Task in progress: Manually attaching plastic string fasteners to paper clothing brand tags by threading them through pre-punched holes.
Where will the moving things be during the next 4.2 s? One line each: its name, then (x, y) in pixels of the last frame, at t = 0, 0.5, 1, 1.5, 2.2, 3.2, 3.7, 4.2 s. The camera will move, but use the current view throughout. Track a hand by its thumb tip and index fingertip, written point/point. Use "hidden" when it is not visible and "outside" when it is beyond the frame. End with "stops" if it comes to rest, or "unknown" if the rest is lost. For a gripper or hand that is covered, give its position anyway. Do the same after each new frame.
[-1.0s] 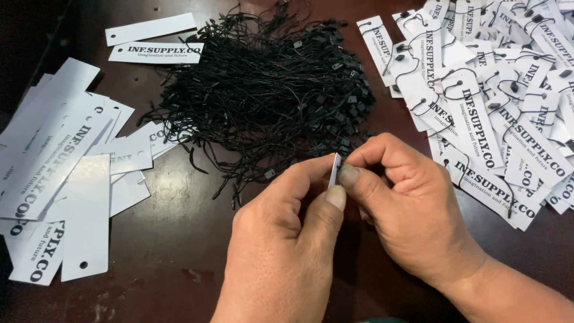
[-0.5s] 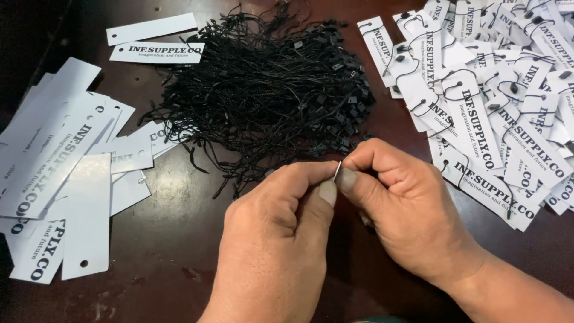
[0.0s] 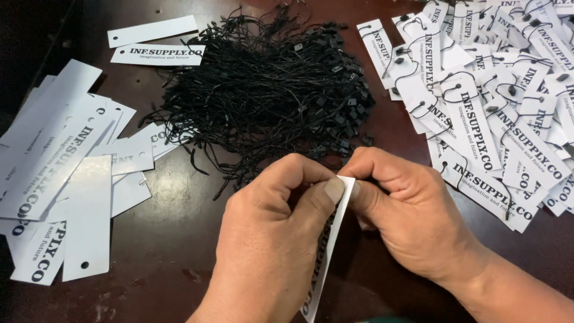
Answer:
white paper brand tag: (328, 244) (338, 225) (333, 238) (323, 221) (395, 174) (401, 191) (411, 192) (394, 213)
black string fastener: hidden (328, 179) (295, 166) (287, 194) (381, 136) (382, 166) (376, 169) (376, 166)
left hand: (333, 184)/(334, 193) (313, 171)/(301, 182) (245, 152)/(262, 164) (249, 141)/(242, 167) (295, 207)/(295, 204) (321, 195)/(326, 210) (348, 190)/(350, 195) (364, 179)/(372, 183)
right hand: (339, 180)/(337, 195) (338, 191)/(330, 192) (338, 186)/(335, 184) (302, 226)/(317, 196) (382, 164)/(384, 159) (390, 168)/(389, 165) (404, 195)/(383, 164) (382, 173)/(367, 165)

